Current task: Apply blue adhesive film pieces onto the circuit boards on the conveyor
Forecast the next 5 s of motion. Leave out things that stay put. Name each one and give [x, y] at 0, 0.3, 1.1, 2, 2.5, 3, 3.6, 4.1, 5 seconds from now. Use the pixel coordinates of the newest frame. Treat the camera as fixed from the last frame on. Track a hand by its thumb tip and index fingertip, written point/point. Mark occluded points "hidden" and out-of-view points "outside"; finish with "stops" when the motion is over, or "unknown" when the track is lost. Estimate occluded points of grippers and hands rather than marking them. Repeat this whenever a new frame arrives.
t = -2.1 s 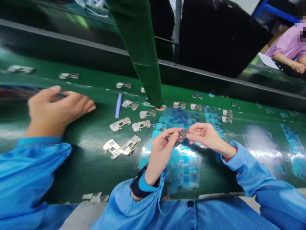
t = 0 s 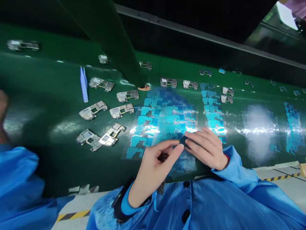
circuit board with metal shields: [162, 187] [160, 186] [154, 181] [174, 134] [182, 137] [181, 138] [180, 138] [181, 138] [182, 135]
blue adhesive film piece: [183, 141] [182, 147] [184, 139] [196, 122] [188, 133] [183, 139] [182, 139] [182, 138] [182, 135]
left hand: [182, 147]/[183, 149] [180, 147]/[181, 149] [175, 142]/[173, 155] [172, 134]/[167, 123] [174, 142]/[176, 129] [176, 150]/[174, 128] [177, 150]/[176, 128] [177, 149]/[176, 128] [180, 143]/[176, 128]
right hand: [189, 148]/[183, 145] [186, 155]/[179, 153] [198, 139]/[196, 140] [212, 128]/[215, 128] [203, 130]/[206, 129] [199, 134]/[202, 133] [199, 134]/[201, 133] stops

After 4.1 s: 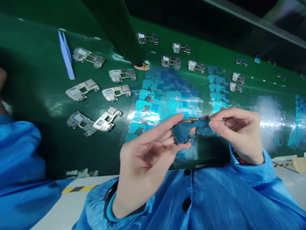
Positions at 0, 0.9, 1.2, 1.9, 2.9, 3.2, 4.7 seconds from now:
circuit board with metal shields: [191, 129] [192, 124] [192, 124] [192, 123] [259, 56] stops
blue adhesive film piece: [191, 129] [192, 124] [192, 124] [192, 123] [259, 56] stops
circuit board with metal shields: [181, 49] [181, 49] [181, 49] [181, 49] [187, 67] [155, 110] [157, 144]
left hand: [183, 141]/[182, 116] [186, 133]/[183, 116] [187, 129]/[184, 120] [188, 126]/[177, 126] [168, 104]/[163, 92] [154, 113]/[156, 115] [171, 114]/[168, 128]
right hand: [208, 124]/[212, 123] [207, 125]/[209, 124] [205, 125]/[207, 124] [196, 127]/[198, 121] [192, 73]/[196, 68] [178, 116]/[176, 100] [190, 133]/[184, 134]

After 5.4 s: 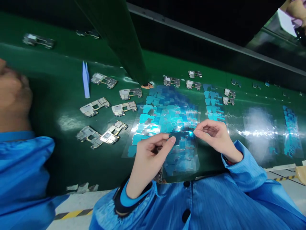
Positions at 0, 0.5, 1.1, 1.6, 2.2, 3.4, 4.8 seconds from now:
circuit board with metal shields: [160, 172] [173, 153] [187, 132] [183, 134] [179, 133] [181, 131] [186, 129]
blue adhesive film piece: [182, 136] [192, 121] [189, 130] [184, 135] [181, 134] [181, 131] [186, 128]
right hand: [194, 134]/[196, 134] [203, 125]/[203, 129] [201, 129]/[203, 130] [199, 133]/[204, 133] [198, 132]/[201, 132] [197, 131]/[200, 131] [200, 125]/[199, 128]

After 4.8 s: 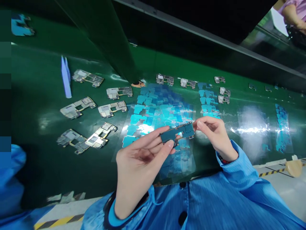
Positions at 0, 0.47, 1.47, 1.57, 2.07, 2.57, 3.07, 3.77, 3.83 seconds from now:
circuit board with metal shields: [177, 134] [182, 128] [208, 75] stops
blue adhesive film piece: [177, 133] [182, 126] [208, 75] stops
circuit board with metal shields: [219, 80] [219, 80] [217, 78] [188, 100] [144, 129] [162, 154] [156, 150] [135, 136] [134, 131]
blue adhesive film piece: hidden hidden hidden hidden hidden [173, 121] [170, 124] [188, 125] [200, 124]
left hand: [174, 141]/[169, 128] [177, 138]/[171, 127] [170, 123]/[167, 114] [173, 122]/[171, 113] [140, 129]/[140, 123] [168, 125]/[168, 127] [163, 124]/[156, 135] [134, 128]/[141, 123] [137, 128]/[141, 120]
right hand: [195, 125]/[193, 129] [191, 139]/[190, 136] [217, 70]/[217, 75] [190, 90]/[194, 92] [178, 124]/[176, 111] [181, 124]/[177, 120] [185, 126]/[181, 126] [204, 130]/[204, 128] [207, 129]/[206, 128]

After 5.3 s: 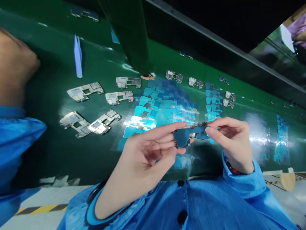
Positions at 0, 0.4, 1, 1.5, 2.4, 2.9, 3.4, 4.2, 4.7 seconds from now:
circuit board with metal shields: [191, 134] [188, 134] [186, 135] [185, 134] [186, 132] [190, 126] [203, 76] [234, 78] [234, 78]
blue adhesive film piece: [191, 134] [188, 134] [186, 134] [185, 134] [186, 131] [190, 124] [204, 73] [234, 78] [234, 78]
blue adhesive film piece: hidden hidden hidden hidden hidden hidden hidden [177, 121] [184, 119]
left hand: [184, 146]/[189, 124] [182, 146]/[187, 124] [181, 145]/[185, 124] [179, 144]/[185, 124] [183, 136]/[181, 126] [180, 130]/[176, 124] [164, 107]/[158, 98] [157, 111]/[158, 108] [182, 120]/[185, 123]
right hand: [204, 130]/[208, 130] [203, 131]/[207, 129] [203, 131]/[207, 129] [202, 130]/[206, 128] [198, 132]/[203, 129] [192, 125]/[199, 114] [205, 76]/[203, 87] [189, 128]/[183, 125] [195, 135]/[189, 127]

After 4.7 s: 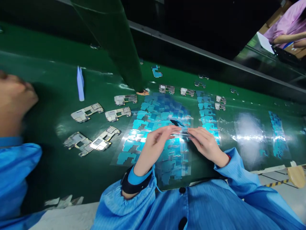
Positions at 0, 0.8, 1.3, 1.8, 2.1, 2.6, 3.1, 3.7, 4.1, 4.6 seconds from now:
blue adhesive film piece: [179, 126] [199, 131] [179, 154] [168, 158] [156, 157] [176, 164] [176, 160] [178, 147] [191, 131] [195, 135]
clear plastic backing sheet: [181, 134] [202, 128] [186, 154] [218, 125] [246, 131] [251, 138] stops
circuit board with metal shields: [105, 139] [105, 139] [105, 139] [105, 139] [105, 139] [105, 139] [105, 139] [110, 135] [119, 133] [183, 145]
left hand: [176, 127]/[180, 129] [189, 137]/[190, 142] [185, 130]/[185, 132] [185, 133]/[187, 128] [172, 130]/[175, 126] [188, 138]/[190, 132] [181, 136]/[186, 133] [111, 141]/[109, 135] [128, 140]/[114, 127] [178, 147]/[178, 135]
right hand: [191, 140]/[185, 132] [213, 118]/[205, 124] [174, 167]/[172, 156] [228, 131]/[227, 129] [254, 129]/[258, 130] [196, 158]/[195, 156] [190, 155]/[191, 156] [196, 148]/[192, 151] [205, 137]/[201, 137] [206, 133]/[207, 134]

